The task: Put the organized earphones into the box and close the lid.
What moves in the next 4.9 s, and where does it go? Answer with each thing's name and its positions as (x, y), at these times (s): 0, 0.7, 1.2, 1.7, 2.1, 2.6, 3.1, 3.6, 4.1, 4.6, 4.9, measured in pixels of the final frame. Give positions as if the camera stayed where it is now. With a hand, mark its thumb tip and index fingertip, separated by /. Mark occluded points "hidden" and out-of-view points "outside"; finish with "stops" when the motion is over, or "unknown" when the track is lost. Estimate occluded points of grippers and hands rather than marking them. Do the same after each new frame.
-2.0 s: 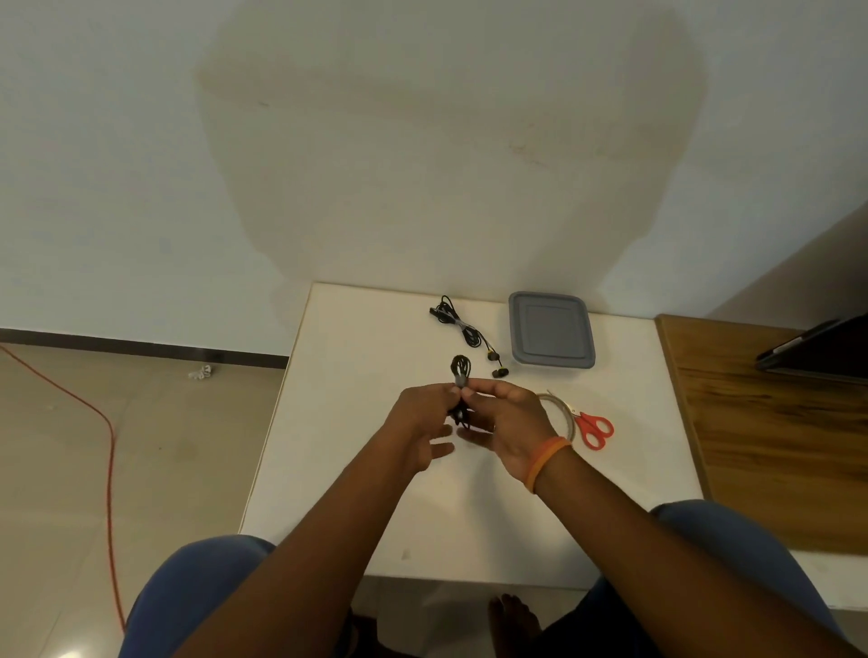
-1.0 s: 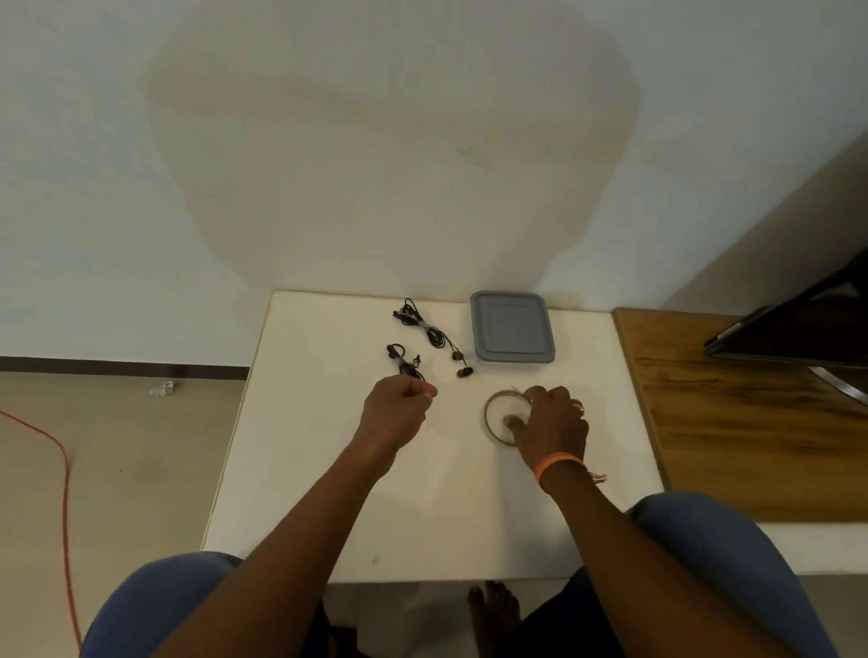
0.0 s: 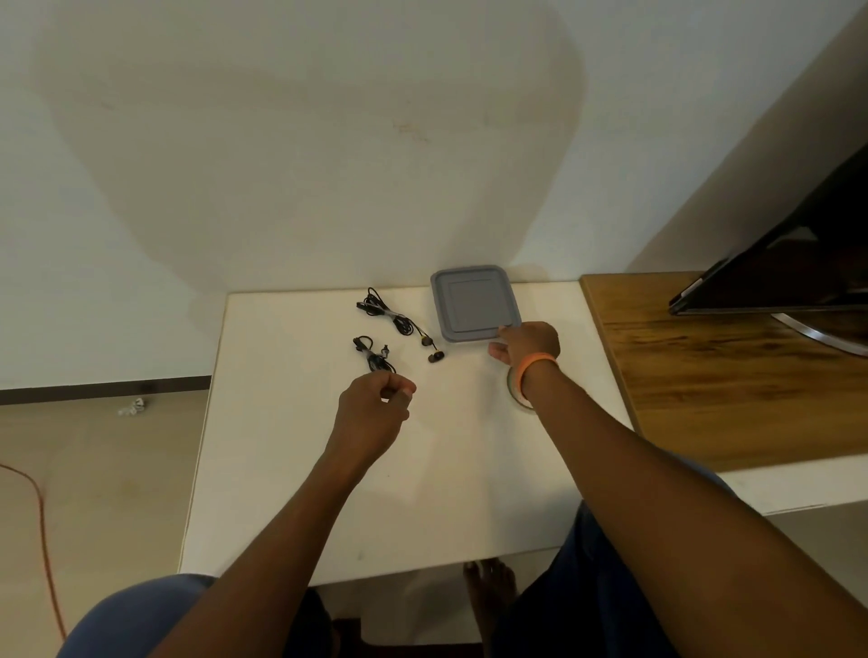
gray square lid: (476, 303) (430, 411) (437, 439) (433, 439) (435, 431) (435, 425) (418, 383) (326, 416) (334, 434) stops
clear plastic box: (476, 312) (430, 422) (438, 447) (434, 447) (441, 441) (446, 437) (441, 444) (441, 433) stops
left hand: (399, 388)/(413, 389) (403, 436)/(376, 426) (440, 487)/(408, 368) (435, 492)/(421, 381) (446, 498)/(421, 386) (447, 487)/(408, 377) (441, 424)/(399, 370) (308, 429)/(320, 404) (302, 458)/(296, 471) (366, 366)/(339, 377) (388, 364)/(371, 380)
right hand: (500, 334)/(505, 331) (480, 396)/(475, 387) (468, 403)/(463, 388) (446, 416)/(467, 403) (479, 391)/(470, 388) (471, 411)/(459, 405) (467, 413)/(470, 409) (474, 410)/(480, 401) (477, 412)/(485, 401) (470, 408)/(493, 394) (471, 392)/(489, 379)

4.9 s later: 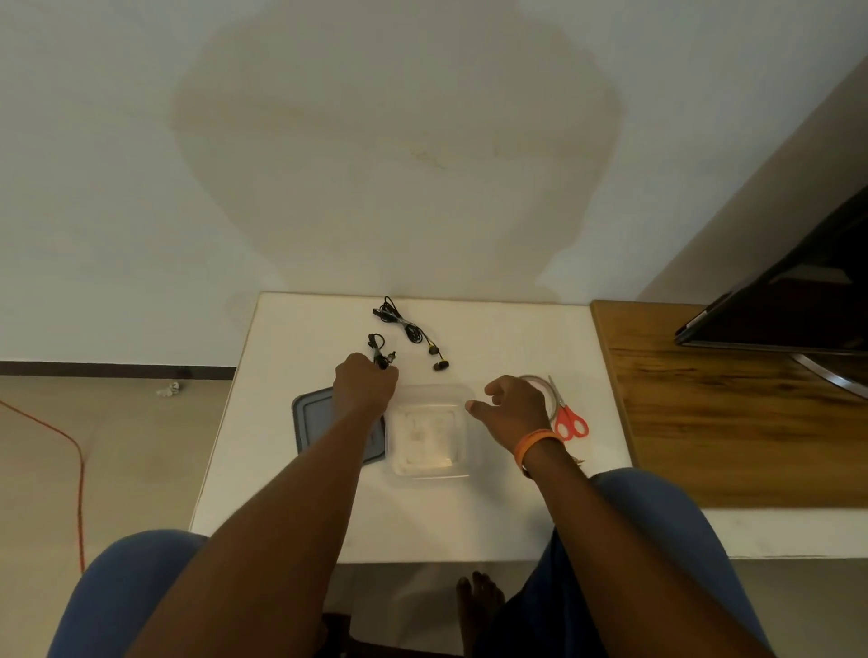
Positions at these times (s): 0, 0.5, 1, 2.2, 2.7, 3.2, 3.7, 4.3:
black earphones, compact bundle: (381, 353) (399, 381) (411, 406) (412, 441) stops
black earphones with dangling earbuds: (406, 324) (406, 324) (406, 324) (406, 324) (399, 321) (437, 348) (443, 412) (439, 420)
left hand: (394, 367)/(377, 381) (409, 401)/(399, 415) (423, 445)/(410, 445) (401, 414)/(385, 410) (400, 415)/(386, 408) (401, 414)/(381, 412) (398, 415)/(382, 414) (392, 417)/(384, 408)
right hand: (467, 400)/(488, 390) (409, 374)/(406, 374) (405, 422)/(410, 418) (430, 345)/(429, 353) (415, 329)/(414, 328) (442, 360)/(446, 347) (454, 426)/(455, 420) (461, 449)/(469, 451)

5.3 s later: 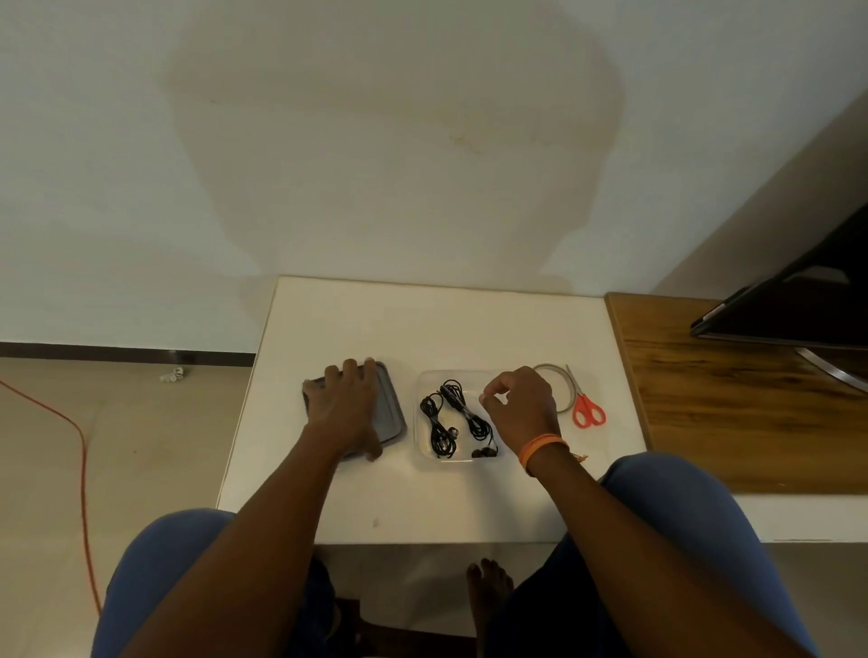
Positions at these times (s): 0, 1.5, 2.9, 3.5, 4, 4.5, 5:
gray square lid: (357, 408) (462, 413) (454, 424) (457, 407) (457, 381) (455, 378) (452, 371)
clear plastic box: (460, 418) (462, 420) (454, 430) (457, 415) (456, 390) (455, 387) (452, 380)
left hand: (377, 456)/(364, 359) (426, 412)/(412, 411) (415, 384)/(407, 391) (427, 378)/(406, 401) (425, 403)/(409, 410) (421, 401)/(409, 405) (420, 393)/(406, 399)
right hand: (483, 393)/(485, 397) (498, 396)/(497, 389) (485, 404)/(491, 403) (492, 396)/(499, 395) (479, 404)/(490, 405) (479, 401)/(489, 403) (477, 410)/(489, 400)

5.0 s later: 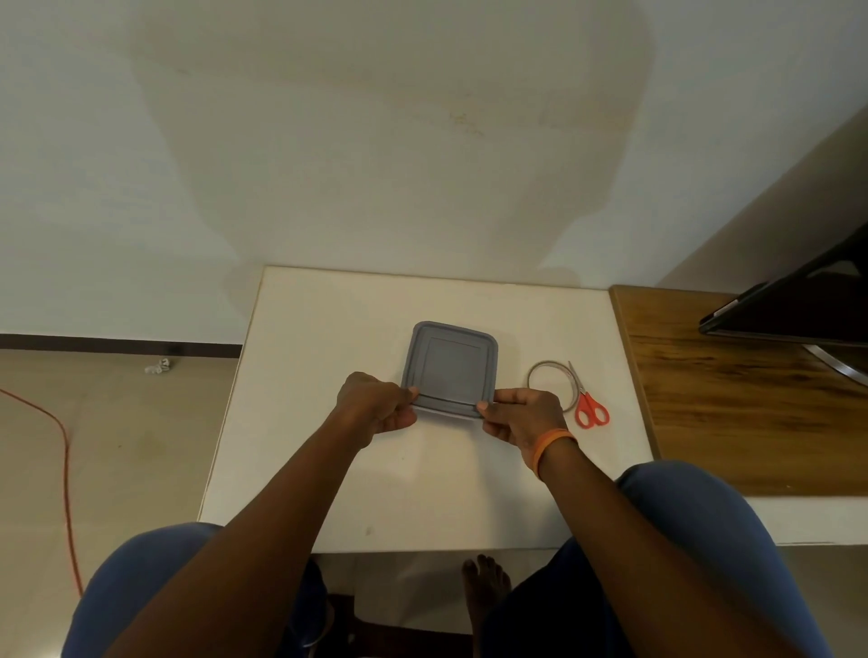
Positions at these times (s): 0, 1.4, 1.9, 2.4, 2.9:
gray square lid: (450, 369) (520, 301) stops
clear plastic box: (450, 379) (519, 310) stops
thin tape roll: (552, 387) (552, 387) (500, 395) (464, 397) (497, 388)
red-handled scissors: (587, 403) (587, 403) (587, 403) (589, 399) (570, 403)
left hand: (416, 392)/(402, 398) (414, 415)/(410, 375) (425, 417)/(427, 375) (429, 439)/(437, 410) (483, 410)/(479, 408)
right hand: (477, 411)/(489, 400) (524, 342)/(527, 305) (485, 429)/(477, 400) (540, 404)/(585, 387) (542, 418)/(586, 400)

